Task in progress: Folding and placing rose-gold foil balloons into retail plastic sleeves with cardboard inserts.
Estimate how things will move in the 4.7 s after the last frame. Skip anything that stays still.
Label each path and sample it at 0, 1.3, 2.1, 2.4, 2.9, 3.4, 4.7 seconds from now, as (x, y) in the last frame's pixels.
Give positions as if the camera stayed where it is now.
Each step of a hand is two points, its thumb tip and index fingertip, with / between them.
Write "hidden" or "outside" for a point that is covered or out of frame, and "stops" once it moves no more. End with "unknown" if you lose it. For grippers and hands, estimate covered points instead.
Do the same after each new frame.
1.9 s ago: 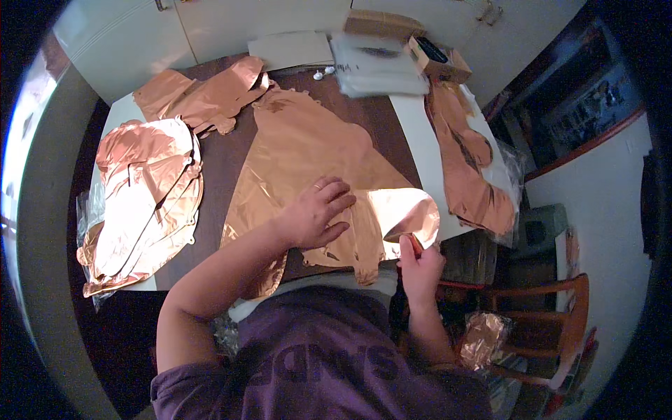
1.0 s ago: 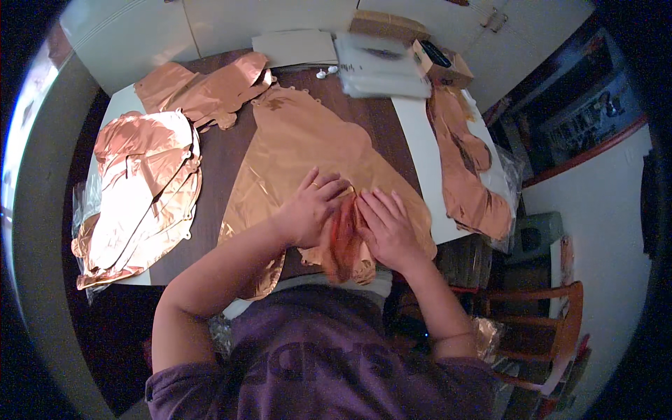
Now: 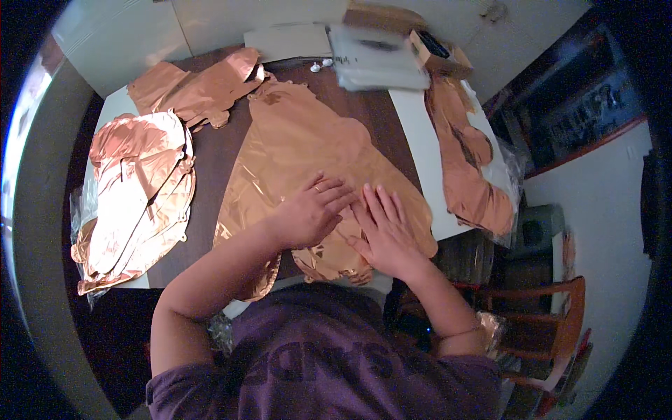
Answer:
rose-gold foil letter balloons, stacked: (312, 178) (303, 175) stops
left hand: (338, 218)/(351, 194) (335, 218)/(326, 179) (337, 218)/(328, 178) unknown
right hand: (351, 241)/(358, 197) (353, 130)/(368, 126) (322, 140)/(320, 134) (336, 146)/(330, 125) (332, 159)/(328, 130) (336, 159)/(334, 129) (335, 154)/(330, 129)

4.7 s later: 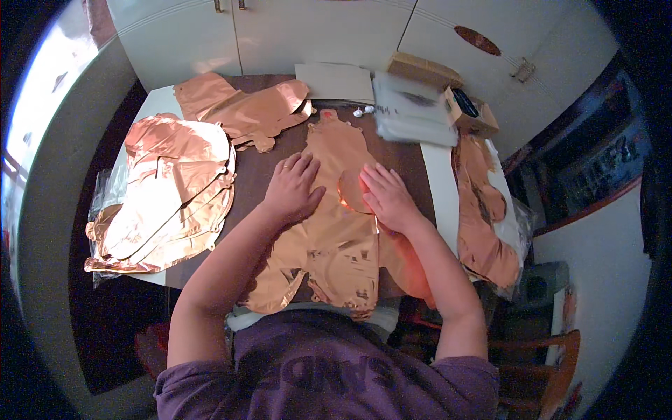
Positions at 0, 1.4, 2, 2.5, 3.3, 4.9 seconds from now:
left hand: (320, 188)/(315, 162) (319, 169)/(312, 130) (317, 171)/(311, 131) (309, 207)/(313, 167) unknown
right hand: (365, 196)/(364, 172) (363, 196)/(360, 170) (356, 186)/(357, 160) (383, 188)/(383, 168) (368, 203)/(370, 175) (373, 203)/(379, 174)

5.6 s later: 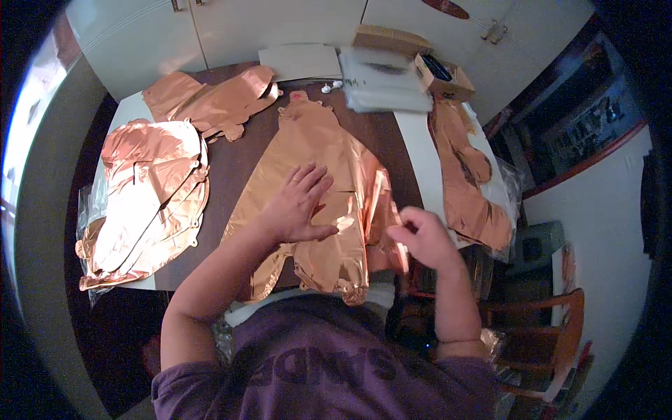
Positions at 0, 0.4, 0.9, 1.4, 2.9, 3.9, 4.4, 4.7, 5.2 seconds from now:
rose-gold foil letter balloons, stacked: (313, 192) (311, 193) (311, 193) (309, 194) (301, 199) (321, 192) (325, 188) stops
left hand: (333, 229)/(325, 177) (324, 222)/(325, 176) (315, 209)/(316, 168) (329, 184)/(326, 154) (242, 292)/(252, 301) (331, 237)/(319, 193) (331, 216)/(309, 174) (333, 210)/(312, 168) (338, 212)/(315, 170)
right hand: (386, 232)/(395, 233) (363, 196)/(363, 182) (332, 215)/(343, 175) (329, 216)/(343, 176) unknown

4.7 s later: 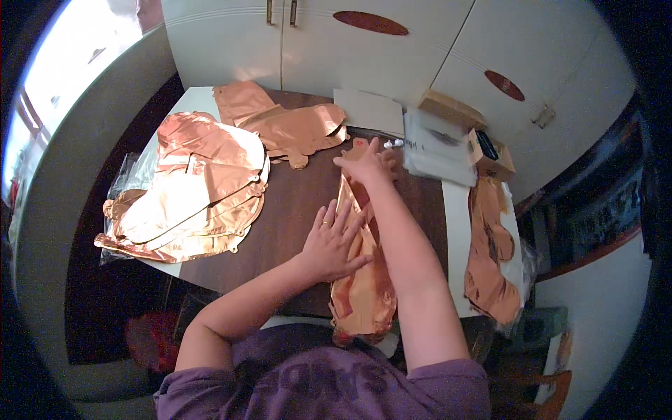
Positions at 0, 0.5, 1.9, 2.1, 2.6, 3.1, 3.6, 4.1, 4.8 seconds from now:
left hand: (368, 256)/(359, 213) (372, 258)/(361, 216) (366, 246)/(356, 205) (364, 244)/(355, 203) (366, 236)/(355, 194) (370, 257)/(358, 214) stops
right hand: (339, 162)/(381, 139) (351, 158)/(385, 143) (319, 310)/(336, 276) (315, 319)/(333, 285) (385, 265)/(394, 237) (383, 265)/(394, 232) unknown

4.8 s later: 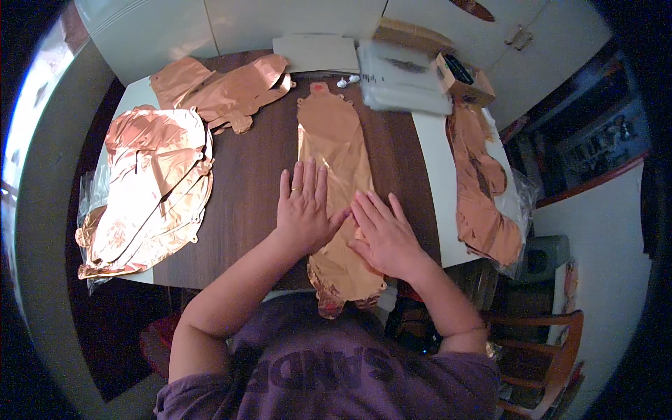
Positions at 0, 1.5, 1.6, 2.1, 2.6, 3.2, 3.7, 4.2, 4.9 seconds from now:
rose-gold foil letter balloons, stacked: (337, 192) (339, 192) (337, 190) (340, 184) (341, 185) (337, 211) stops
cardboard insert printed FALL: (316, 54) (316, 54) (316, 54) (316, 54) (319, 52) (368, 132) (357, 176) (353, 175) (344, 173)
left hand: (345, 208)/(321, 165) (352, 196)/(340, 148) (343, 220)/(325, 171) (346, 231)/(327, 184) (347, 230)/(329, 184) (331, 218)/(312, 176) (321, 219)/(326, 182) (319, 225)/(322, 186) (314, 170)/(323, 174)
right hand: (350, 243)/(357, 199) (354, 248)/(364, 202) (357, 242)/(364, 196) (314, 74)/(317, 57) (322, 50)/(324, 50) (421, 165)/(416, 160) (408, 218)/(407, 219) (383, 211)/(376, 191) (389, 202)/(386, 191)

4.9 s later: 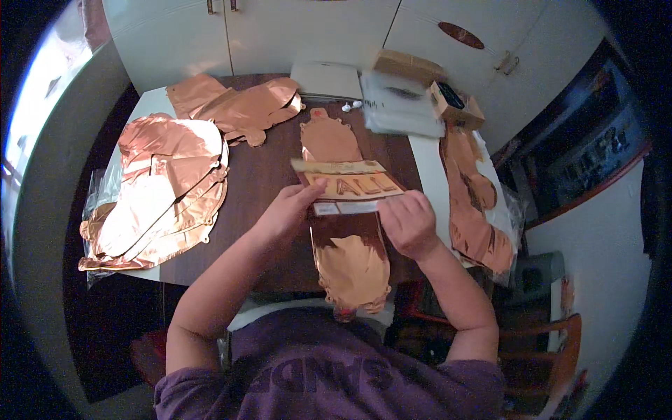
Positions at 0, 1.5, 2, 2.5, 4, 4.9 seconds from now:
rose-gold foil letter balloons, stacked: (343, 220) (341, 265) (341, 276) (341, 277) (332, 218) (322, 188)
cardboard insert printed FALL: (348, 186) (344, 221) (342, 232) (339, 232) (378, 130) (332, 240)
left hand: (321, 182)/(328, 187) (304, 289)/(322, 258) (307, 294)/(317, 268) (308, 291)/(315, 267) (339, 307)/(353, 259) (335, 270)/(337, 234)
right hand: (387, 212)/(385, 202) (374, 288)/(369, 280) (377, 285)/(371, 270) (376, 279)/(372, 267) (433, 136)/(428, 129) (333, 174)/(341, 173)

